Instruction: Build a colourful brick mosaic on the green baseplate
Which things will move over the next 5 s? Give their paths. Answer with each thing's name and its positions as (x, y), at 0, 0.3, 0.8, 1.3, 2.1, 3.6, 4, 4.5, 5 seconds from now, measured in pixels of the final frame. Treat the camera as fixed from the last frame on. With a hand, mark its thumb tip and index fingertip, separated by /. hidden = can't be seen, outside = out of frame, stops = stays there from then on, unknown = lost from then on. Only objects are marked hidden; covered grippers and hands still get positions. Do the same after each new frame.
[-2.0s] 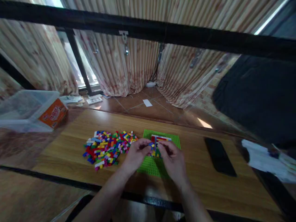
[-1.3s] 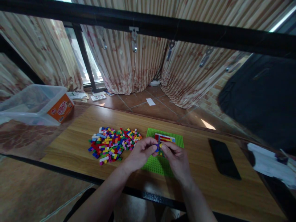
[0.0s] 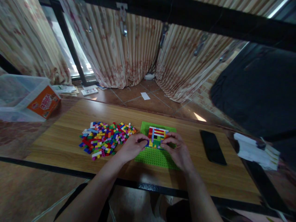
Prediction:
blue brick: (148, 143) (148, 144) (147, 140) (154, 142) (146, 136) (147, 137) (147, 138) stops
left hand: (149, 143)/(151, 143) (149, 144)/(152, 143) (150, 144)/(151, 140) (156, 145)/(155, 143) (148, 139)/(149, 137) (147, 140)/(149, 138) (147, 141)/(149, 139) stops
right hand: (161, 143)/(162, 144) (161, 144)/(163, 145) (167, 139)/(166, 140) (157, 143)/(154, 143) (168, 146)/(164, 147) (164, 141)/(169, 141) stops

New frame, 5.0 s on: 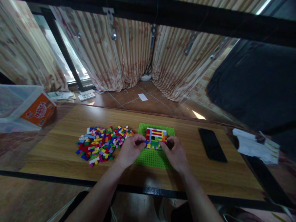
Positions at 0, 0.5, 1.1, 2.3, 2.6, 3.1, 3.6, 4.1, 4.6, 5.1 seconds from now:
left hand: (145, 144)/(147, 143) (144, 139)/(146, 139) (143, 139)/(147, 139) (146, 142)/(150, 138) (145, 141)/(148, 132) (148, 137)/(146, 132) (148, 137)/(146, 133) (121, 126)/(124, 123) (127, 132)/(133, 131) (128, 129)/(132, 131)
right hand: (160, 141)/(166, 141) (160, 142)/(165, 141) (161, 142)/(165, 142) (160, 142)/(166, 142) (160, 142)/(165, 142) (161, 141)/(165, 141) (160, 142)/(165, 142) (170, 137)/(169, 140) (169, 139)/(169, 141) (169, 140)/(168, 142)

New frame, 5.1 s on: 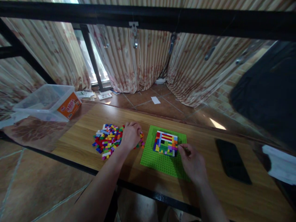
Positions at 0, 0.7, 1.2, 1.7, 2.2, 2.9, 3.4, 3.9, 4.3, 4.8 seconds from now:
left hand: (139, 130)/(142, 132) (155, 139)/(156, 141) (156, 139)/(158, 141) (155, 139)/(157, 140) (154, 139)/(157, 140) (150, 134)/(153, 136) (137, 128)/(138, 129) (148, 131)/(150, 134) (155, 139)/(156, 141) (156, 140)/(157, 141)

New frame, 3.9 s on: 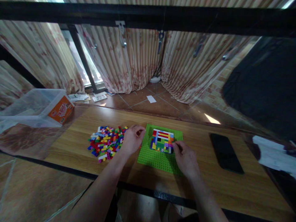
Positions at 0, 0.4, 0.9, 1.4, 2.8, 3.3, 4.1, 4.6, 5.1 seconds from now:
left hand: (143, 131)/(146, 133) (151, 138)/(152, 140) (152, 139)/(154, 140) (151, 139)/(154, 142) (139, 136)/(142, 133) (140, 136)/(142, 138) (152, 141)/(152, 143) (153, 139)/(151, 145) (153, 139)/(154, 138)

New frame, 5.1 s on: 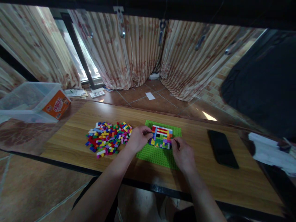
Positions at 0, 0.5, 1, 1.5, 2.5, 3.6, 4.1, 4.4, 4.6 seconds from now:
small orange-yellow brick: hidden hidden hidden hidden (148, 132) (153, 138) (153, 141) (153, 139) (151, 137)
left hand: (152, 135)/(153, 134) (148, 131)/(150, 132) (132, 133)/(138, 131) (134, 132)/(138, 132) (147, 133)/(149, 136) (152, 138)/(153, 140) (151, 138)/(153, 143) (150, 137)/(152, 140) (135, 131)/(141, 132)

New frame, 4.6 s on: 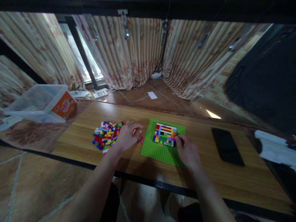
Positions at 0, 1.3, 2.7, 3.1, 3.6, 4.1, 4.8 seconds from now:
small pink brick: hidden (142, 130) (146, 129) (153, 134) (152, 135) (158, 137) (152, 135)
left hand: (139, 129)/(145, 130) (141, 129)/(145, 132) (144, 130)/(148, 135) (150, 137)/(155, 137) (154, 136)/(155, 137) (162, 137)/(159, 139) (152, 137)/(154, 139)
right hand: (177, 137)/(175, 141) (177, 137)/(174, 141) (174, 136)/(177, 133) (161, 143)/(167, 128) (162, 143)/(170, 126) (158, 137)/(158, 142) (181, 136)/(179, 136)

